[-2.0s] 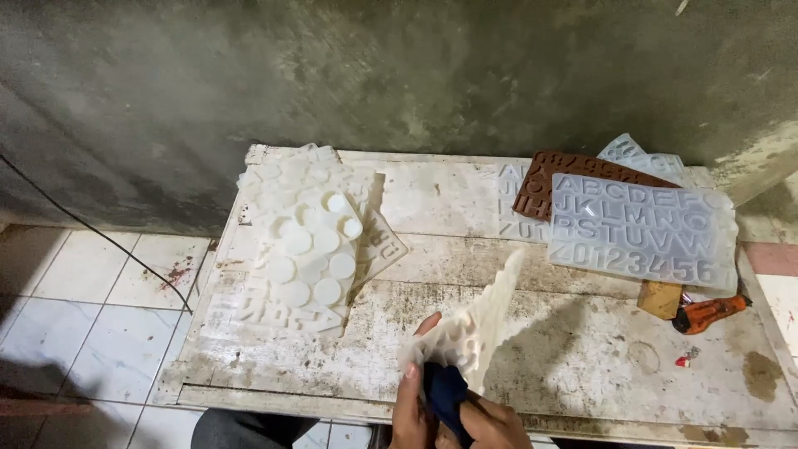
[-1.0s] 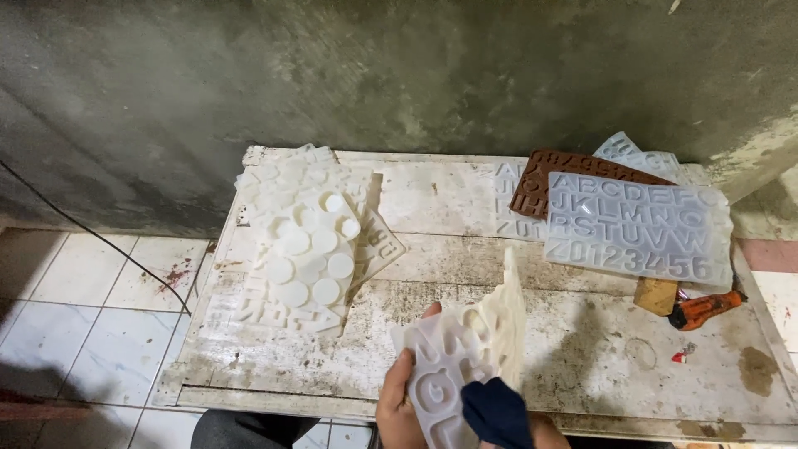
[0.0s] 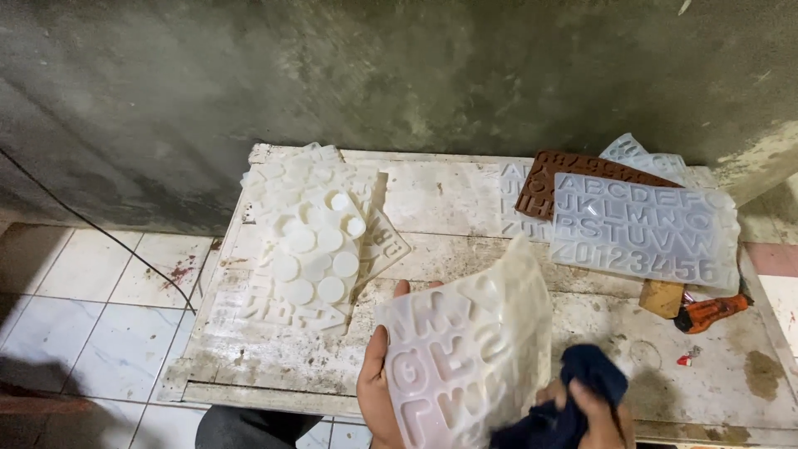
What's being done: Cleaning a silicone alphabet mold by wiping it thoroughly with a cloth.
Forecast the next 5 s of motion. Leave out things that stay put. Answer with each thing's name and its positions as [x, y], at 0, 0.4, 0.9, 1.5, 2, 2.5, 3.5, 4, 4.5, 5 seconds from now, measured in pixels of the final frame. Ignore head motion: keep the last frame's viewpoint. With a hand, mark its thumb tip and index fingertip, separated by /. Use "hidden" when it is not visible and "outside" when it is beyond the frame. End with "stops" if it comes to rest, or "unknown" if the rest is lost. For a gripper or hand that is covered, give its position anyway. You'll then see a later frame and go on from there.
translucent white silicone alphabet mold: [469, 355] [452, 342] [441, 333] [446, 347] [448, 349] [445, 346] [447, 348] stops
dark blue cloth: [574, 399] [524, 400] [534, 381] [476, 333] [475, 354] [474, 347] [474, 359] [476, 364] [474, 367] [484, 382]
left hand: [383, 328]/[406, 285] [370, 319]/[392, 281] [393, 359]/[402, 355] [439, 354]/[445, 345] [438, 311]/[427, 277] [439, 311]/[427, 277] [439, 313]/[428, 278] [438, 313]/[428, 277] [438, 312]/[429, 278] [425, 315]/[430, 282]
right hand: [570, 386]/[568, 381] [542, 368]/[541, 380] [534, 343]/[527, 339] [461, 312]/[469, 300] [448, 326]/[450, 313] [449, 312]/[461, 294] [447, 321]/[456, 329] [450, 338]/[455, 325] [451, 341]/[459, 340] [463, 358]/[476, 356]

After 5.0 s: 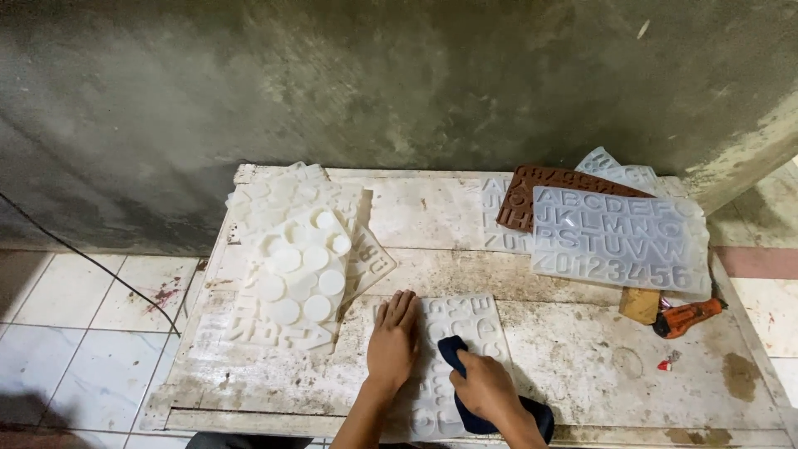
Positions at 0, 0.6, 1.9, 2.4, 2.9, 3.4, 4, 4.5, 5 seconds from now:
dark blue cloth: [474, 394] [470, 390] [482, 366] [483, 371] [483, 371] [496, 386] [545, 392] [471, 382] [473, 393]
left hand: [413, 328]/[418, 296] [418, 330]/[420, 304] [447, 346]/[431, 299] stops
right hand: [453, 371]/[466, 368] [442, 360]/[450, 356] [465, 326]/[478, 310] [463, 336]/[473, 317] [464, 332]/[476, 314] [481, 351]/[494, 335] [523, 363]/[533, 379] [454, 347]/[465, 349] [457, 366]/[466, 363]

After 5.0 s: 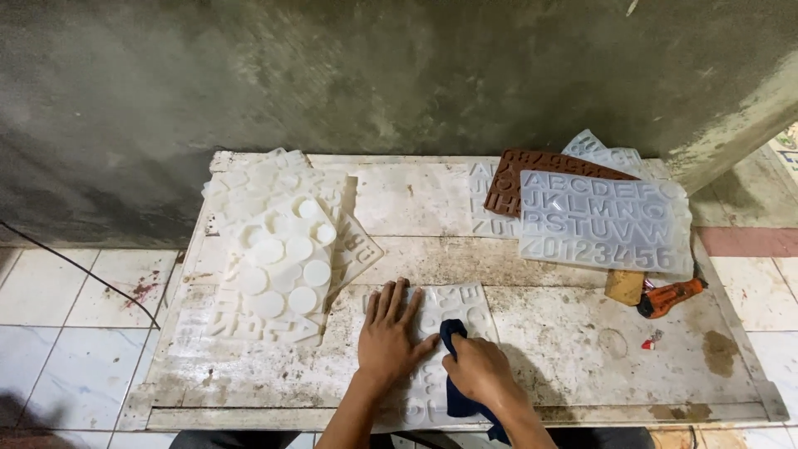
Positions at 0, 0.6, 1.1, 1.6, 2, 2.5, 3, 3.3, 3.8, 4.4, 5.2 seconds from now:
dark blue cloth: [464, 380] [476, 360] [472, 356] [458, 356] [476, 357] [467, 357] [484, 360] [501, 353] [488, 353] stops
left hand: [438, 335]/[419, 288] [438, 335]/[420, 287] [439, 334]/[418, 287] [438, 334]/[418, 288] [437, 334]/[419, 287] [439, 334]/[419, 287] [439, 334]/[420, 287] [439, 335]/[419, 288] [440, 333]/[420, 286] [440, 333]/[419, 286] [458, 339]/[458, 304]
right hand: [447, 355]/[456, 351] [456, 320]/[464, 303] [456, 312]/[470, 300] [441, 314]/[455, 301] [453, 310]/[469, 295] [450, 314]/[463, 299] [458, 318]/[463, 302] [471, 310]/[473, 293] [456, 310]/[457, 293] [452, 307]/[464, 290] [469, 309]/[484, 299]

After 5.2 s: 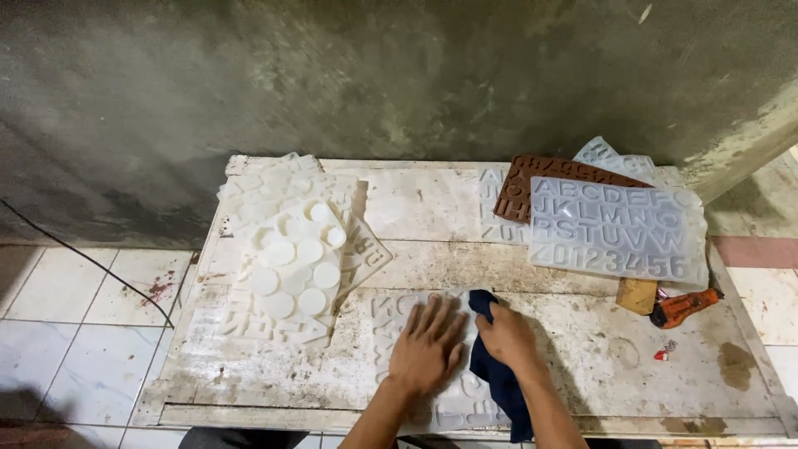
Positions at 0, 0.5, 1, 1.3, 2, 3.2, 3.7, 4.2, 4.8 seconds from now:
dark blue cloth: [495, 364] [498, 369] [509, 371] [507, 368] [510, 370] [503, 381] [495, 384] stops
left hand: [465, 344]/[465, 308] [475, 351]/[466, 304] [475, 351]/[470, 302] [473, 350]/[469, 303] [474, 350]/[469, 303] [475, 360]/[476, 325] unknown
right hand: [476, 314]/[491, 304] [473, 316]/[487, 310] [490, 316]/[502, 312] [482, 317]/[493, 317] [495, 320]/[509, 306] [485, 338]/[499, 323] [470, 338]/[496, 324] [473, 335]/[495, 327] [470, 338]/[488, 321]

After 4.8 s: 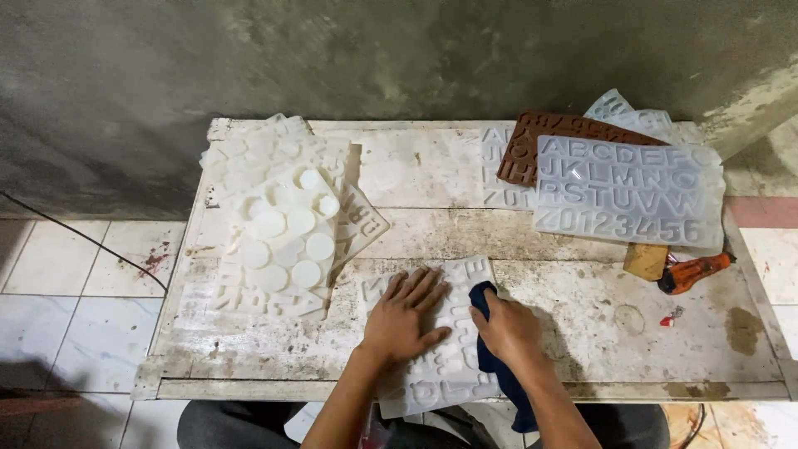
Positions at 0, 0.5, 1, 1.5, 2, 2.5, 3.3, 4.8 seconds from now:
dark blue cloth: [496, 354] [482, 363] [482, 367] [524, 355] [509, 355] [515, 367] [514, 379] [511, 381]
left hand: [450, 330]/[449, 280] [452, 331]/[450, 281] [450, 331]/[450, 283] [451, 331]/[452, 283] [483, 327]/[454, 277] [485, 334]/[464, 277] [432, 319]/[432, 280] [481, 320]/[467, 273]
right hand: [470, 308]/[489, 289] [462, 324]/[478, 328] [456, 335]/[471, 340] [521, 307]/[513, 304] [484, 304]/[497, 296] [504, 319]/[505, 325] [498, 338]/[518, 356] [493, 337]/[514, 333]

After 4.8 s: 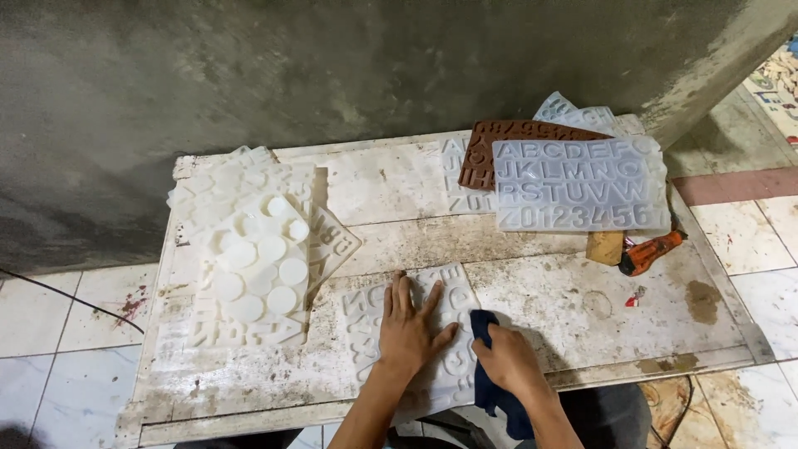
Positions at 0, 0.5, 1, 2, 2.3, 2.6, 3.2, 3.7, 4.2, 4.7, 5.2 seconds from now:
dark blue cloth: [494, 379] [499, 386] [493, 384] [478, 381] [472, 386] [480, 378] [454, 381] [441, 387] [426, 381] [434, 389] [431, 395]
left hand: [457, 324]/[439, 280] [454, 324]/[438, 282] [438, 331]/[434, 289] [439, 367]/[430, 293] [438, 366]/[429, 292] [442, 366]/[431, 292] [426, 358]/[421, 292] [400, 361]/[385, 304] stops
right hand: [472, 339]/[492, 332] [483, 359]/[495, 365] [475, 360]/[489, 344] [455, 348]/[469, 345] [453, 352]/[456, 347] [460, 336]/[474, 325] [437, 349]/[444, 349] [426, 357]/[432, 347] [411, 361]/[425, 371] [422, 367]/[432, 375] [420, 382]/[436, 386]

